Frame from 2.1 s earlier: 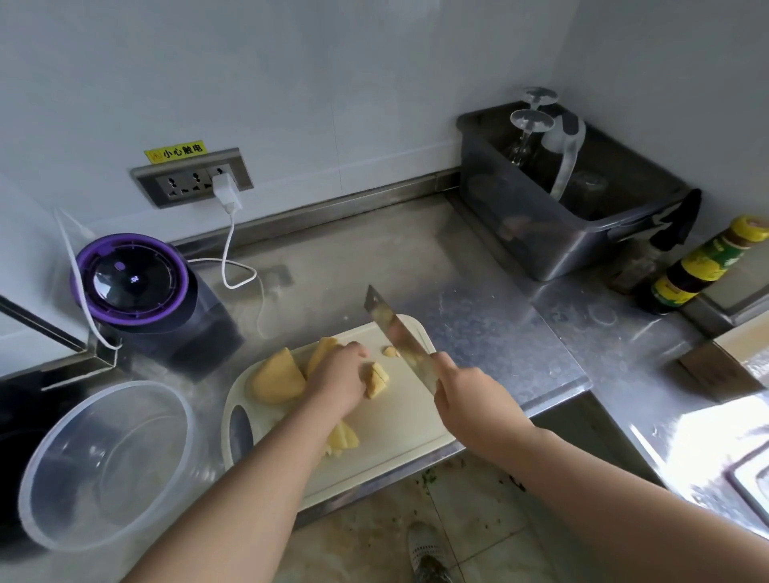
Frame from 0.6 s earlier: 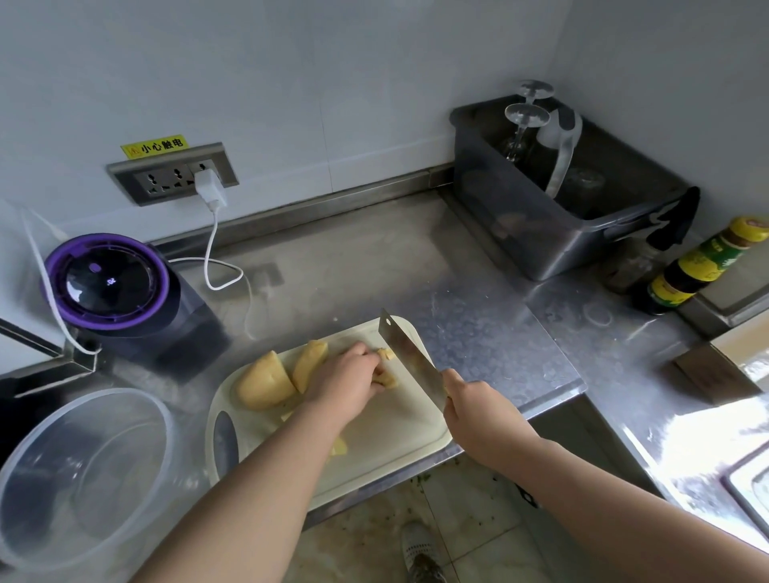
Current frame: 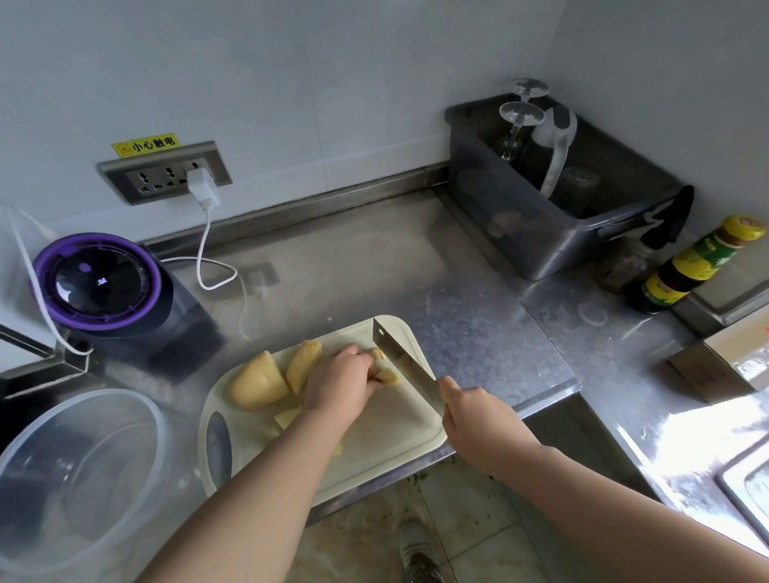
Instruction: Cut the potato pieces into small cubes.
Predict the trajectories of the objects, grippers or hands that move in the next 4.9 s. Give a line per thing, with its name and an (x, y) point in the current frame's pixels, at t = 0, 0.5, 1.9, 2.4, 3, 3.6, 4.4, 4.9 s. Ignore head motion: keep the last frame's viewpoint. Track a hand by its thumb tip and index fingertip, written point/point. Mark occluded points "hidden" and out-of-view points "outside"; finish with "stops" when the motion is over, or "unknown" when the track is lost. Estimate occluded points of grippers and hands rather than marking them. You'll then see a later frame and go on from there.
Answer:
steel cleaver: (415, 373) (406, 389) (397, 391) (394, 392) (395, 370) (431, 343) (449, 346) (435, 349)
bunch of potato strips: (383, 376) (380, 385) (374, 389) (372, 389) (376, 385) (373, 365) stops
left hand: (381, 375)/(373, 368) (377, 386)/(368, 375) (368, 389)/(360, 381) (363, 382)/(359, 377) (370, 389)/(359, 376) (419, 417)/(419, 408) (425, 404)/(429, 398) (378, 364)/(382, 364)
right hand: (456, 401)/(445, 395) (453, 412)/(435, 403) (446, 417)/(424, 401) (451, 421)/(428, 408) (442, 386)/(425, 377) (472, 363)/(470, 363) (487, 371)/(482, 370) (475, 373)/(472, 373)

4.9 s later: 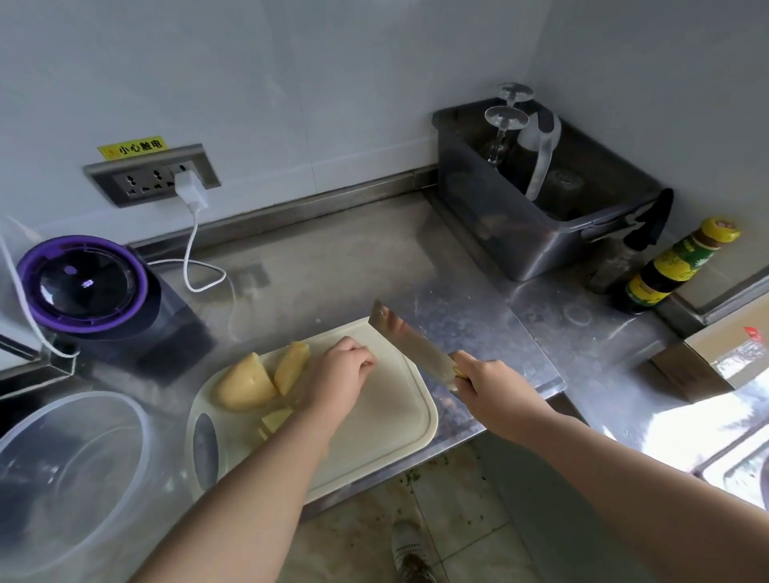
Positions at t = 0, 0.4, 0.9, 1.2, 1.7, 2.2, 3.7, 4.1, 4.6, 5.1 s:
steel cleaver: (421, 350) (384, 387) (374, 377) (376, 384) (386, 393) (409, 385) (416, 383) (418, 379) (405, 385) (386, 395)
stack of potato slices: (292, 439) (292, 439) (285, 439) (285, 438) (341, 412) (360, 396) (375, 395) (379, 392) (358, 399) (355, 388)
left hand: (365, 365)/(370, 365) (282, 384)/(298, 373) (264, 447)/(295, 421) (272, 445)/(288, 434) (343, 418)/(339, 410) (345, 387)/(345, 384) (375, 406)/(364, 375) (381, 401)/(367, 385) (363, 415)/(356, 391) (351, 392)/(339, 382)
right hand: (460, 373)/(457, 374) (426, 382)/(412, 385) (412, 384)/(397, 373) (417, 395)/(404, 385) (430, 406)/(420, 411) (455, 398)/(449, 408) (462, 399)/(458, 409) (462, 395)/(456, 405) (451, 400)/(446, 410) (424, 418)/(417, 420)

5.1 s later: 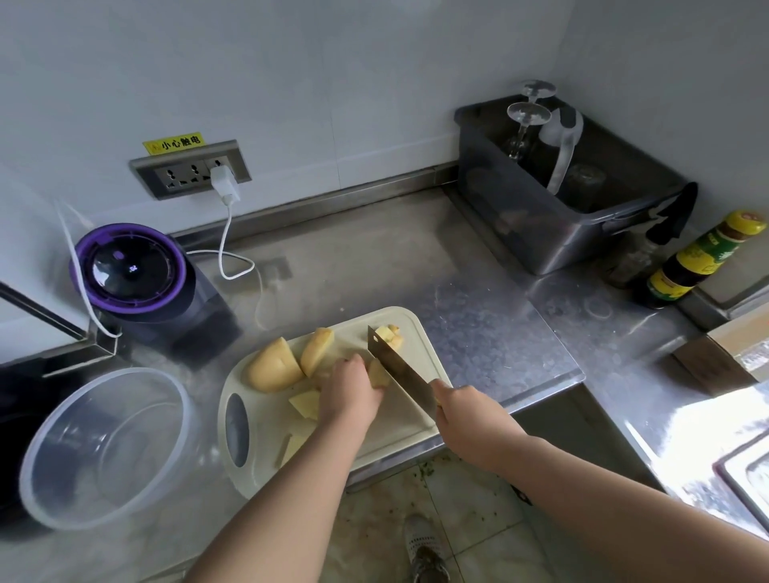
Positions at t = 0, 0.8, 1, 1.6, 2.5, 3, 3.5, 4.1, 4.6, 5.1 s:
steel cleaver: (408, 379) (401, 384) (400, 382) (402, 367) (391, 383) (394, 382) (388, 390) (390, 387) (425, 354) (422, 359)
stack of potato slices: (377, 374) (372, 382) (373, 382) (371, 383) (374, 382) (371, 382) (368, 393) (367, 393) (380, 381) (379, 376)
left hand: (374, 377)/(362, 368) (366, 384)/(370, 382) (366, 386)/(371, 387) (365, 387)/(368, 389) (363, 383)/(367, 382) (366, 387)/(369, 386) (372, 393)/(367, 389) (367, 393)/(365, 389) (366, 379)/(374, 364) (371, 383)/(378, 369)
right hand: (446, 401)/(438, 403) (446, 417)/(432, 412) (448, 414)/(433, 411) (455, 394)/(430, 376) (457, 414)/(426, 401) (455, 410)/(428, 398) (453, 420)/(422, 404) (450, 416)/(422, 402) (465, 380)/(457, 372) (458, 383)/(452, 376)

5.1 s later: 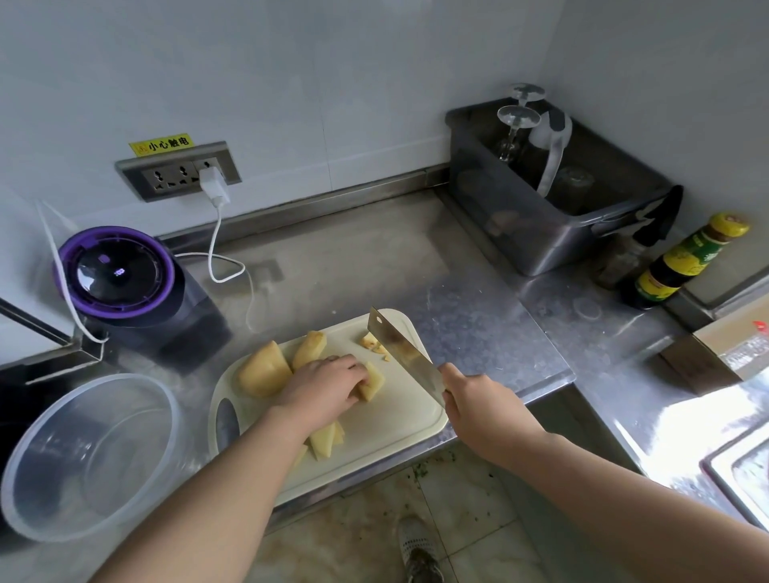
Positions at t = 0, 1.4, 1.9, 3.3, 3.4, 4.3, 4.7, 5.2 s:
steel cleaver: (415, 362) (404, 383) (403, 377) (403, 357) (406, 352) (401, 377) (391, 384) (385, 388)
stack of potato slices: (371, 381) (354, 393) (354, 393) (354, 393) (354, 393) (356, 379) (354, 380) (347, 390)
small potato strip: hidden (350, 395) (335, 378) (368, 352) (367, 353) (371, 349) stops
left hand: (364, 386)/(371, 371) (348, 397)/(345, 392) (332, 378)/(332, 366) (356, 355)/(357, 354) (355, 356)/(356, 349) (364, 385)/(352, 369) stops
right hand: (451, 385)/(444, 378) (448, 395)/(435, 390) (442, 381)/(440, 389) (447, 382)/(435, 373) (451, 376)/(439, 367) (450, 397)/(436, 396) (447, 413)/(423, 402) (438, 415)/(418, 403)

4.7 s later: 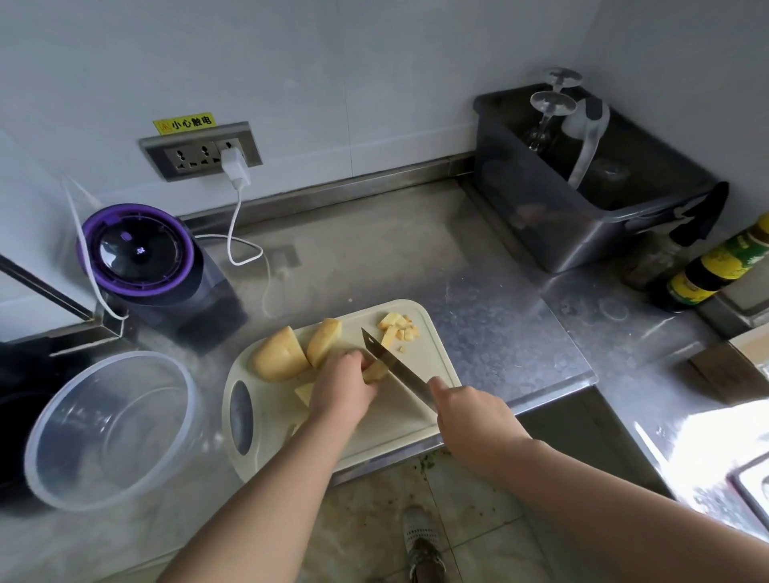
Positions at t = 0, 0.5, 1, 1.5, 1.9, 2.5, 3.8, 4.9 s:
steel cleaver: (406, 376) (400, 380) (396, 386) (397, 384) (396, 388) (404, 379) (402, 383) (408, 375)
stack of potato slices: (375, 371) (368, 381) (361, 376) (360, 389) (356, 391) (361, 378) hidden hidden
left hand: (371, 371)/(366, 360) (372, 373)/(365, 365) (366, 373)/(359, 367) (365, 376)/(359, 372) (366, 372)/(355, 369) (369, 376)/(360, 366) (339, 426)/(344, 390) (343, 419)/(339, 385)
right hand: (463, 409)/(438, 396) (454, 410)/(433, 397) (454, 425)/(424, 404) (457, 420)/(432, 403) (454, 425)/(427, 405) (465, 413)/(437, 399) (445, 406)/(439, 412) (447, 393)/(442, 394)

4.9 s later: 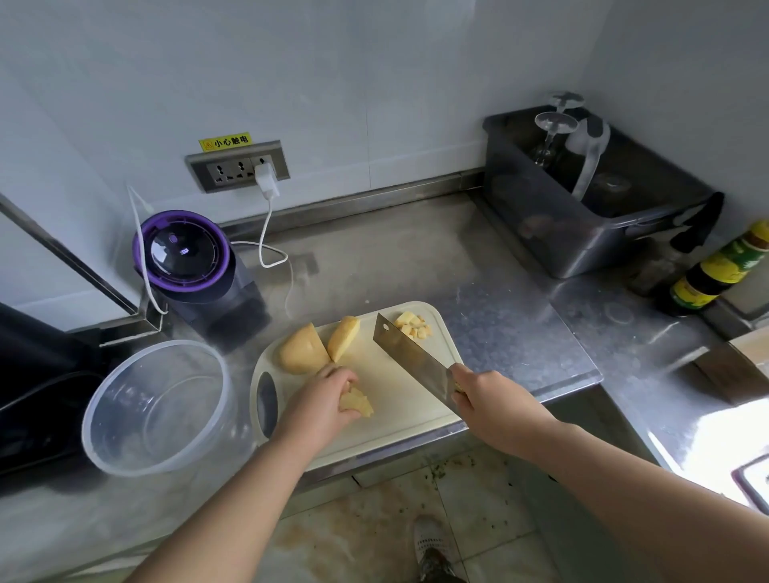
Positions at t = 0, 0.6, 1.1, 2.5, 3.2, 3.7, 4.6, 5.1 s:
steel cleaver: (422, 365) (416, 367) (415, 364) (423, 363) (419, 381) (415, 383) (426, 368) (423, 369)
flat potato slices: (356, 402) (360, 403) (350, 393) (379, 372) (383, 383) (385, 381) (395, 379) (376, 368)
left hand: (361, 407)/(357, 376) (361, 404)/(353, 376) (350, 386)/(343, 378) (381, 372)/(378, 358) (376, 387)/(368, 363) (383, 386)/(373, 365) (418, 386)/(375, 369) (371, 373)/(365, 352)
right hand: (458, 382)/(453, 383) (451, 385)/(450, 388) (448, 383)/(448, 388) (458, 380)/(453, 381) (467, 397)/(455, 398) (459, 407)/(445, 402) (479, 375)/(454, 366) (473, 386)/(458, 385)

